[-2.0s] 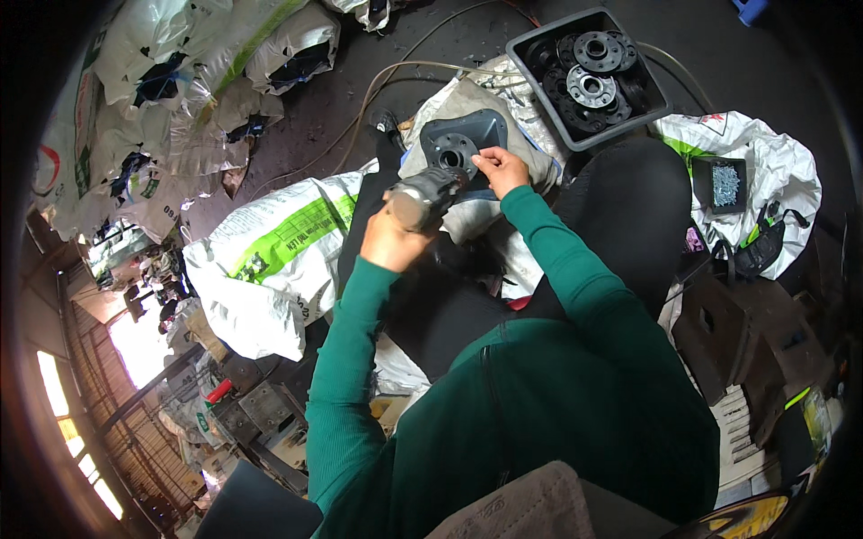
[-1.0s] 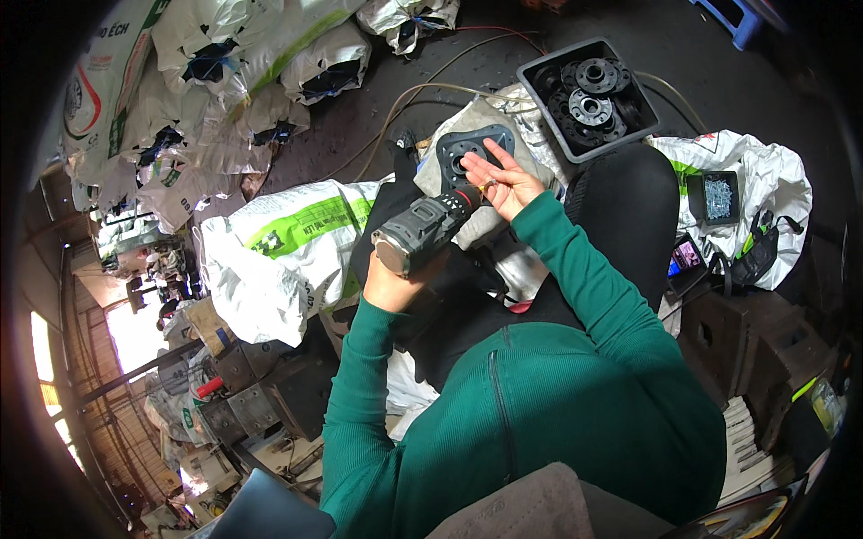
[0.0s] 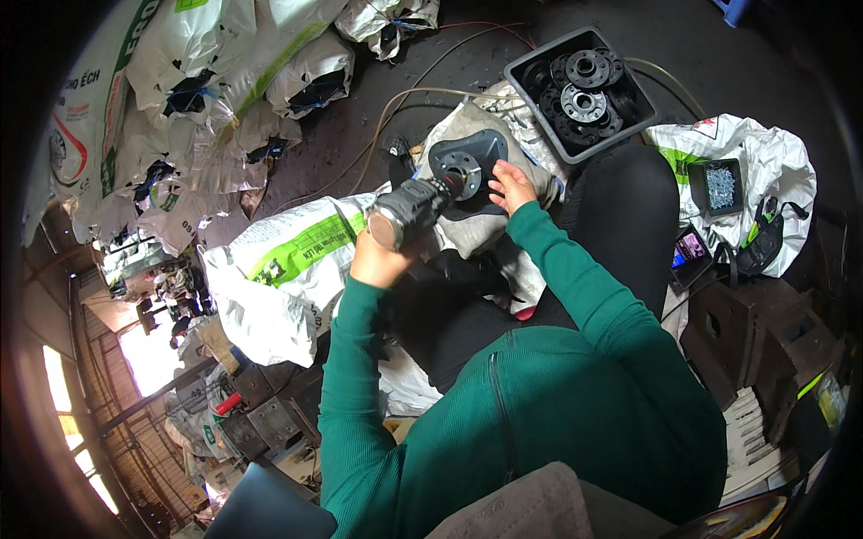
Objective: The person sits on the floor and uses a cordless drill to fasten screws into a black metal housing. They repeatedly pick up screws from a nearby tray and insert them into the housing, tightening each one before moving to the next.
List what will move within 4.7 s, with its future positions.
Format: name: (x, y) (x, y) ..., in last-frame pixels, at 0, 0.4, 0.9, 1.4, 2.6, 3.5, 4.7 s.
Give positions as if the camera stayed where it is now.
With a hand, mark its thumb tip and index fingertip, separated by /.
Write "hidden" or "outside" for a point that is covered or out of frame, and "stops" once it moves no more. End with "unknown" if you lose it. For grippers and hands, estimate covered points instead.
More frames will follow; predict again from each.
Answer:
grey cordless drill: (409, 212) (415, 178) (418, 178) (429, 173) (455, 348) stops
left hand: (426, 236)/(420, 203) (422, 205)/(414, 178) (422, 203)/(417, 175) (434, 194)/(429, 173) (373, 367)/(360, 351) (286, 275)/(289, 266) (448, 178)/(442, 160)
right hand: (494, 165)/(497, 162) (475, 175)/(477, 169) (471, 184)/(476, 181) (470, 184)/(474, 179) (395, 343)/(383, 339) (542, 175)/(536, 158) (537, 127)/(527, 101)

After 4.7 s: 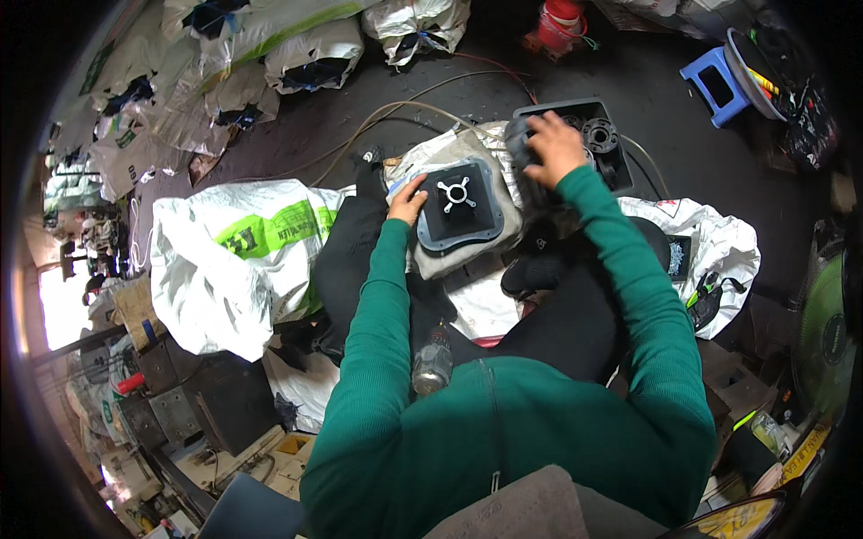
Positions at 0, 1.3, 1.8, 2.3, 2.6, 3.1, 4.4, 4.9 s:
black round flange: (526, 141) (448, 196) stops
handful of small silver screws: hidden hidden hidden hidden (663, 249) (668, 267) (488, 254) (484, 267)
left hand: (428, 196)/(425, 177) (354, 325)/(354, 313) (354, 324)/(353, 313) (358, 324)/(357, 313) (358, 323)/(357, 313) (355, 323)/(355, 312) (467, 277)/(463, 273) (480, 301)/(487, 287)
right hand: (533, 171)/(531, 145) (661, 265)/(670, 259) (660, 252)/(670, 246) (659, 250)/(666, 245) (661, 251)/(666, 246) (680, 259)/(676, 259) (491, 213)/(493, 244) (481, 246)/(488, 263)

